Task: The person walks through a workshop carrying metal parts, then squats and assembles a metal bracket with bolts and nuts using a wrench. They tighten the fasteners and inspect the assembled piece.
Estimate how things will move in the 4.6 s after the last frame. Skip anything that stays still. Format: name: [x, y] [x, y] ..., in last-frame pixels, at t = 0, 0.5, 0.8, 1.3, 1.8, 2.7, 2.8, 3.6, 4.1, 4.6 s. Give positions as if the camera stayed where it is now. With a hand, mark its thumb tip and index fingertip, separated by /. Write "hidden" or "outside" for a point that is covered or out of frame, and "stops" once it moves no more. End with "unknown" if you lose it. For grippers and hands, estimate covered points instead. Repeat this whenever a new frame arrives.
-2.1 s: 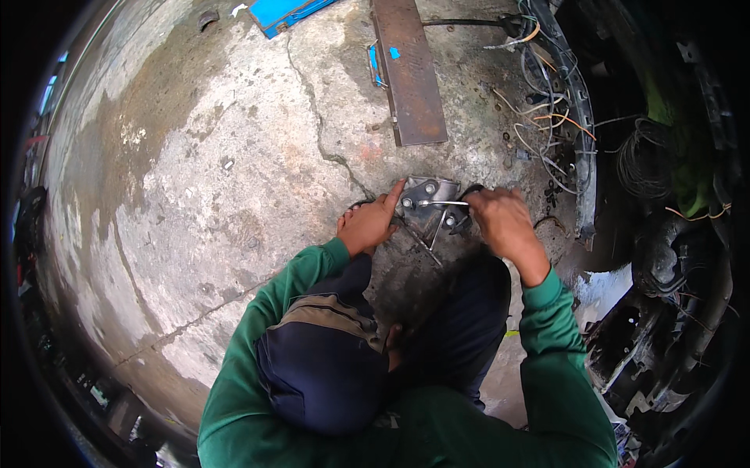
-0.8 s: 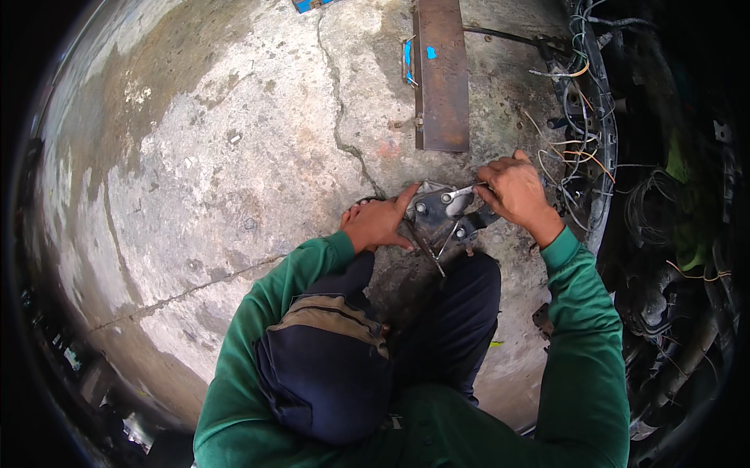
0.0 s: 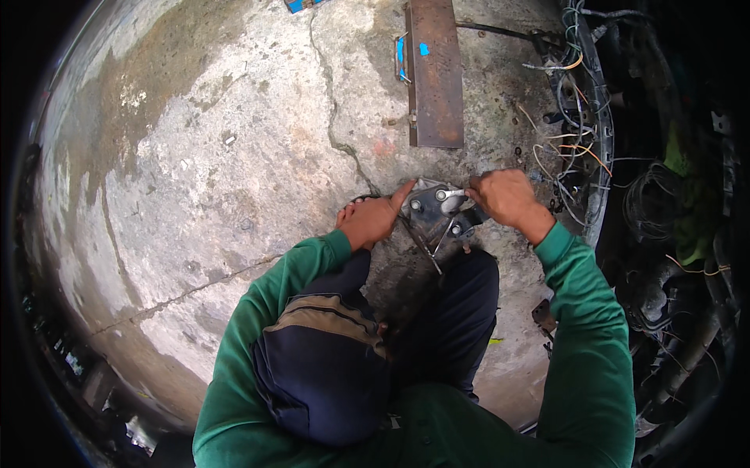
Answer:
silver combination wrench: [471, 191] [451, 165] [457, 165] [475, 173] [472, 177] [440, 179] [436, 180] [438, 199] [424, 179] [427, 172]
right hand: [471, 192]/[482, 193] [452, 157]/[455, 160] [473, 212]/[458, 168] [489, 218]/[463, 172] [481, 206]/[465, 170] [440, 187]/[440, 181] [436, 181]/[436, 182] [437, 203]/[443, 190] [425, 179]/[425, 166] [480, 225]/[421, 174]

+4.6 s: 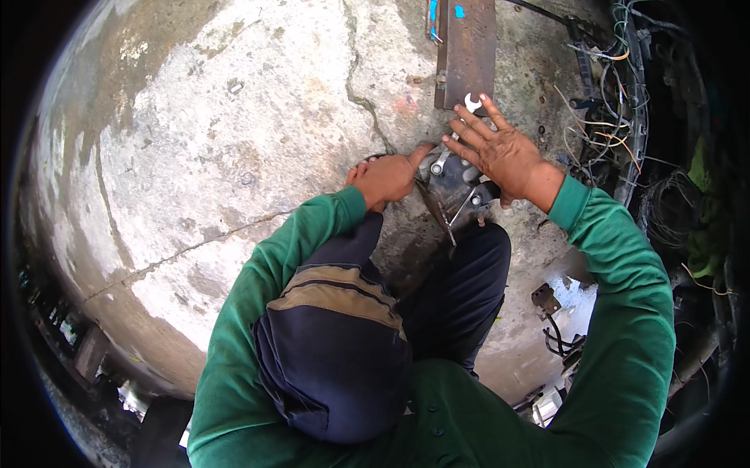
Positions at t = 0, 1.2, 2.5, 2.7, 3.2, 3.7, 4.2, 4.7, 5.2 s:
silver combination wrench: [454, 138] [463, 166] hidden hidden hidden hidden [459, 160] [520, 179] [496, 169]
left hand: [406, 180]/[425, 146] [431, 187]/[431, 150] [467, 214]/[479, 169] [470, 211]/[480, 168] [472, 209]/[477, 167] [469, 209]/[470, 162] [458, 190]/[467, 137] [424, 129]/[423, 114] [423, 133]/[425, 119]
right hand: [502, 201]/[447, 139] [471, 174]/[471, 165] [476, 199]/[480, 182] [477, 194]/[483, 174] [479, 194]/[487, 169] [480, 195]/[483, 181] [484, 174]/[485, 157] [522, 183]/[517, 186] [671, 245]/[682, 245]

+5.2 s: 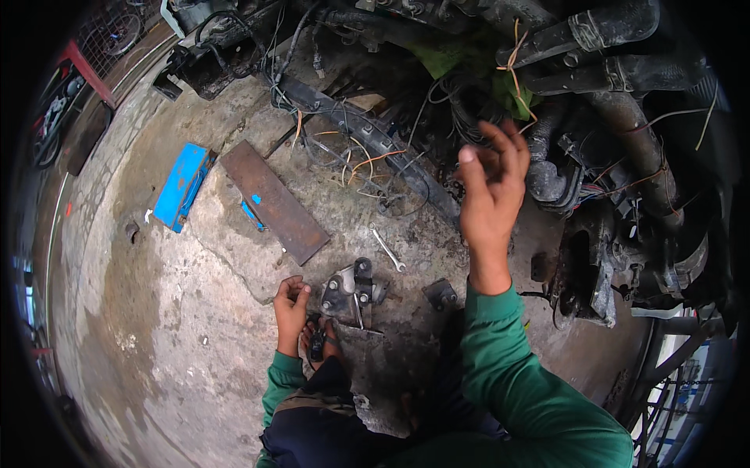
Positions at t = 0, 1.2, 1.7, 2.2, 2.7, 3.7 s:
green rag: [486, 73] [289, 285] [266, 247] [287, 223] stops
black sunglasses: hidden hidden hidden hidden [190, 45] [281, 336]
left hand: [307, 288]/[302, 279] [274, 304]/[242, 265] [246, 238]/[252, 227] [261, 213]/[247, 188] [175, 47]/[187, 36] [247, 296]/[264, 317]
right hand: [467, 149]/[481, 127] [284, 304]/[281, 273] [333, 338]/[322, 303] [362, 335]/[356, 310] [427, 350]/[424, 325] [309, 313]/[324, 290]

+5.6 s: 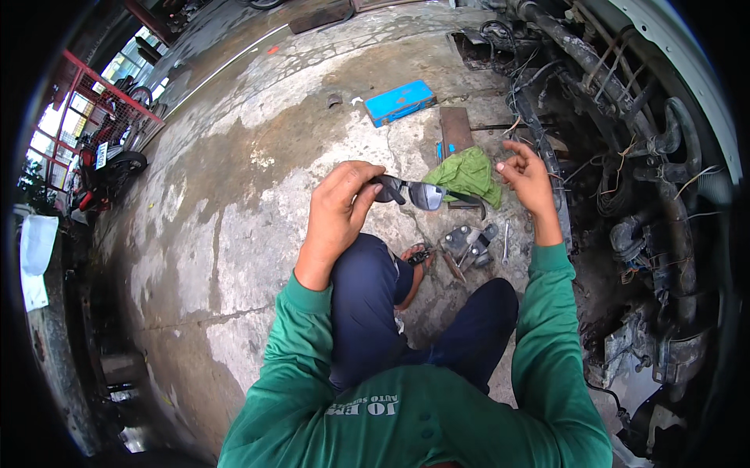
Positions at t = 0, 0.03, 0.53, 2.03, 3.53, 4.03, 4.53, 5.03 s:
green rag: [465, 175] [465, 175] [468, 174] [476, 231] [496, 228] [459, 247] [466, 242] [481, 240]
black sunglasses: [407, 191] [405, 195] [394, 205] [450, 241] [462, 196] [466, 197] [467, 194] [466, 188]
left hand: [374, 187]/[379, 172] [378, 185]/[383, 169] [373, 176]/[382, 158] [501, 175]/[509, 165] [481, 153]/[493, 142] [484, 163]/[491, 153] [481, 153]/[490, 143] [466, 130]/[477, 115]
right hand: [499, 168]/[500, 148] [496, 173]/[499, 157] [496, 170]/[508, 170] [517, 193]/[489, 175] [495, 208]/[484, 189] [467, 220]/[456, 208] [477, 221]/[467, 207] [512, 205]/[502, 190]

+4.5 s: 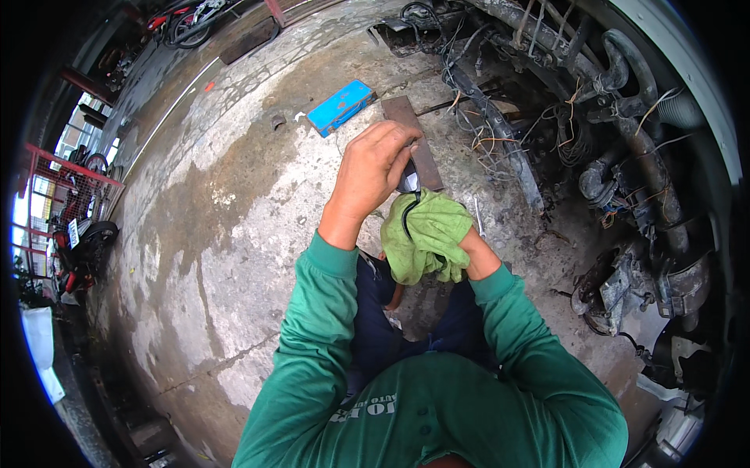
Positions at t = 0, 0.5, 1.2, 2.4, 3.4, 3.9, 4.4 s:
green rag: [427, 236] [443, 229] [405, 167] stops
black sunglasses: [411, 191] [406, 187] [365, 155] [541, 409] hidden hidden hidden
left hand: [412, 149]/[418, 136] [391, 130]/[398, 113] [330, 123]/[326, 107] outside unknown
right hand: [431, 213]/[417, 202] [463, 186]/[449, 175] [425, 163]/[421, 146] [643, 387]/[671, 318] unknown

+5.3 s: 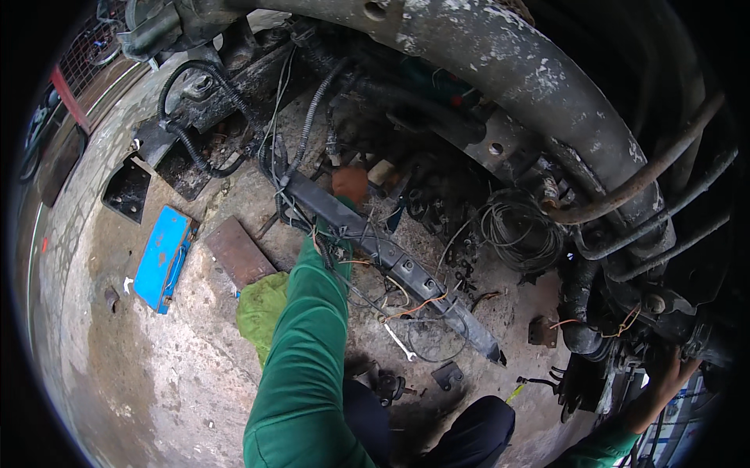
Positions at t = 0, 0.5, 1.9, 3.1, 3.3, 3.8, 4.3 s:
green rag: [261, 311] [261, 311] [231, 354] [234, 367] [234, 295] [252, 299] [252, 299]
ratchet wrench with socket: hidden hidden [253, 424] [205, 379] [208, 399] [294, 406] [262, 394]
left hand: [362, 177]/[356, 171] [304, 198]/[315, 215] [261, 436]/[275, 454] [231, 400]/[225, 387] [213, 391]/[217, 398] [318, 414]/[312, 425] [273, 401]/[268, 406]
right hand: [677, 345]/[698, 332] [692, 323]/[695, 311] [235, 372]/[226, 356] [266, 409]/[271, 358] [287, 371]/[289, 311] [448, 372]/[457, 356] [446, 375]/[451, 366]

